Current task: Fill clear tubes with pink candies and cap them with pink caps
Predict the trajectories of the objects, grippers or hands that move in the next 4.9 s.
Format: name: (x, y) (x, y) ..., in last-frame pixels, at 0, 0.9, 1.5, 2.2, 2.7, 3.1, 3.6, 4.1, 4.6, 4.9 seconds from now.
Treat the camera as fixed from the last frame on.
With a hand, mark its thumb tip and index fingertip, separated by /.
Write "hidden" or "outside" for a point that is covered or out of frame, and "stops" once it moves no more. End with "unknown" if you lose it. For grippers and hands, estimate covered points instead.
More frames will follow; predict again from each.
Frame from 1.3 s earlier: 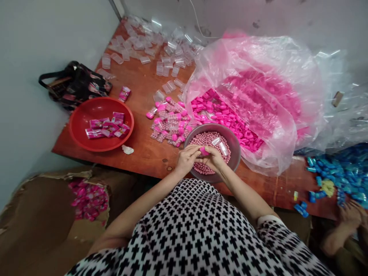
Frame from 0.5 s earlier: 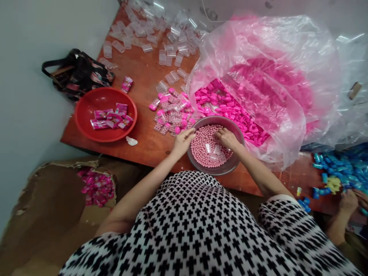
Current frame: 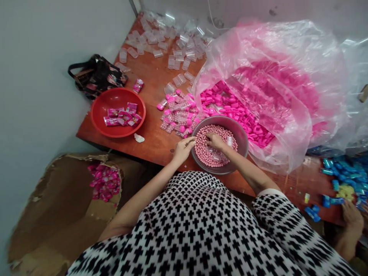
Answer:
clear plastic tube: (209, 142) (216, 142) (217, 142) (214, 133) (220, 137) (218, 139) (212, 139) (214, 140) (208, 152) (196, 119)
pink plastic cap: hidden hidden hidden (247, 131) (227, 135) (223, 136) (216, 138) (218, 140) (210, 152) (201, 118)
left hand: (194, 142)/(196, 138) (212, 142)/(212, 138) (214, 143)/(217, 141) (217, 132)/(218, 131) (221, 140)/(222, 136) (219, 139)/(221, 135) (215, 138)/(216, 136) (214, 140)/(215, 138) (207, 151)/(210, 150) (197, 121)/(197, 116)
right hand: (205, 142)/(203, 136) (218, 145)/(217, 144) (217, 148)/(216, 147) (246, 128)/(246, 131) (226, 140)/(225, 133) (223, 140)/(222, 134) (216, 141)/(215, 134) (221, 138)/(216, 136) (209, 147)/(204, 150) (219, 140)/(218, 138)

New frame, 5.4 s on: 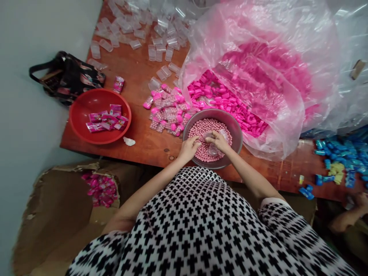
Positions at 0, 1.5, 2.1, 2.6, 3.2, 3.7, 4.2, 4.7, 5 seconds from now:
clear plastic tube: (207, 137) (208, 139) (215, 138) (209, 134) (224, 123) (224, 130) (203, 130) (199, 134) (201, 133)
pink plastic cap: hidden hidden hidden (247, 118) (237, 121) (229, 129) (225, 128) (221, 128) (226, 127)
left hand: (200, 143)/(201, 138) (208, 141)/(209, 136) (214, 141)/(213, 136) (211, 137)/(210, 132) (224, 125)/(223, 121) (227, 133)/(224, 130) (208, 134)/(206, 129) (203, 136)/(203, 131) (204, 136)/(205, 130)
right hand: (204, 137)/(204, 135) (208, 144)/(206, 133) (220, 136)/(217, 130) (245, 118)/(243, 116) (241, 128)/(238, 125) (230, 134)/(228, 129) (203, 143)/(200, 139) (212, 131)/(211, 129) (216, 130)/(215, 127)

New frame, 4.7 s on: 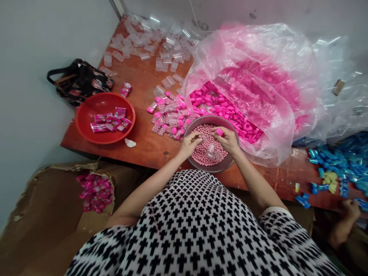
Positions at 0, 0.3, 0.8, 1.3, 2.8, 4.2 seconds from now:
clear plastic tube: (199, 137) (201, 136) (207, 137) (206, 138) (193, 131) hidden
pink plastic cap: (219, 132) (224, 131) (213, 133) (210, 136) (199, 130) hidden
left hand: (203, 139)/(203, 135) (204, 139)/(205, 133) (206, 140)/(208, 135) (206, 138)/(209, 135) (194, 134)/(196, 129) (191, 132)/(190, 129)

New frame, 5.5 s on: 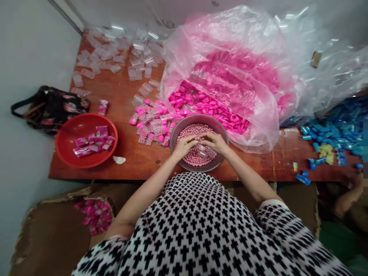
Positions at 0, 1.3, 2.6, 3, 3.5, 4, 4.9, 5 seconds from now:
clear plastic tube: (198, 140) (192, 131) (193, 137) (194, 141) (187, 139) (182, 134) hidden hidden
pink plastic cap: hidden (226, 115) (197, 134) (198, 138) (197, 137) (187, 131) hidden hidden
left hand: (198, 142)/(200, 137) (193, 128)/(195, 125) (195, 138)/(199, 133) (196, 140)/(200, 137) (190, 138)/(192, 133) (185, 133)/(188, 129) (172, 146)/(172, 140) (169, 147)/(170, 141)
right hand: (200, 143)/(197, 139) (225, 115)/(224, 112) (199, 138)/(196, 133) (199, 141)/(198, 140) (205, 140)/(201, 135) (184, 125)/(182, 132) (199, 135)/(199, 134) (194, 139)/(194, 139)

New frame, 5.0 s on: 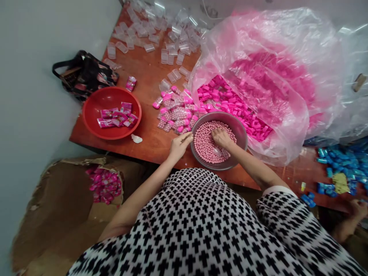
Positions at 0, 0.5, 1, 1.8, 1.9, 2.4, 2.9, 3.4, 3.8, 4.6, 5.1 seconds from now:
clear plastic tube: (214, 137) (207, 141) (218, 140) (217, 136) (217, 135) (226, 129) (231, 135) (225, 138) (220, 128) (216, 136) (183, 107)
pink plastic cap: hidden hidden hidden hidden (248, 119) (255, 124) (248, 129) (230, 137) (230, 125) (220, 135) (188, 108)
left hand: (194, 137)/(193, 132) (203, 143)/(203, 134) (216, 142)/(217, 136) (219, 135)/(217, 133) (219, 135)/(217, 133) (231, 129)/(231, 126) (234, 135)/(235, 134) (228, 138)/(230, 136) (223, 127)/(223, 122) (219, 135)/(221, 134) (190, 111)/(188, 104)
right hand: (213, 135)/(212, 135) (207, 147)/(204, 136) (220, 144)/(217, 136) (249, 121)/(248, 120) (246, 118)/(247, 118) (252, 126)/(252, 123) (246, 132)/(244, 126) (229, 140)/(226, 136) (244, 129)/(235, 122) (220, 130)/(216, 134) (221, 146)/(221, 143)

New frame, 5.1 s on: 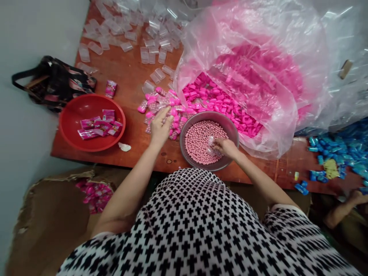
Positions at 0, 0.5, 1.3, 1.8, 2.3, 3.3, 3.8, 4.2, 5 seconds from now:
clear plastic tube: (212, 142) (210, 138) (205, 142) (211, 143) (201, 138) (195, 126) (190, 124) (195, 130) (200, 135)
pink plastic cap: hidden hidden hidden hidden hidden hidden (207, 102) (196, 124) (204, 132)
left hand: (175, 116)/(173, 108) (194, 142)/(196, 138) (203, 145)/(204, 138) (210, 144)/(211, 139) (200, 139)/(203, 136) (199, 127)/(199, 123) (193, 125)/(194, 122) (197, 132)/(198, 129) (202, 139)/(203, 134)
right hand: (213, 146)/(213, 143) (209, 139)/(208, 135) (205, 150)/(202, 137) (212, 149)/(212, 143) (213, 151)/(213, 146) (226, 98)/(225, 97) (206, 103)/(208, 103) (201, 130)/(197, 123) (206, 140)/(205, 137)

